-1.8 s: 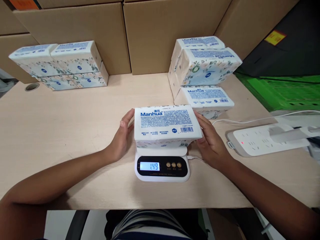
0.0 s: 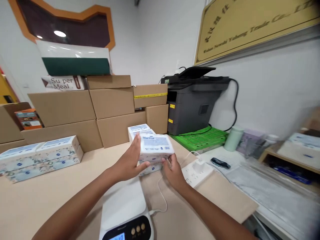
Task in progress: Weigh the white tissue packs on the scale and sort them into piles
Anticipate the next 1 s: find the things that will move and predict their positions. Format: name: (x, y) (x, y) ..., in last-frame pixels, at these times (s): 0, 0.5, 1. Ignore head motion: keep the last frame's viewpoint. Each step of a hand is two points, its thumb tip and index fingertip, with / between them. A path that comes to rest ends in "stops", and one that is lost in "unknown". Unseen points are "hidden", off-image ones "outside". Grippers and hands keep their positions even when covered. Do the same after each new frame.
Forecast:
left hand: (151, 164)/(139, 133) (142, 159)/(139, 144) (143, 161)/(137, 142)
right hand: (162, 157)/(162, 151) (167, 153)/(167, 155) (170, 155)/(174, 148)

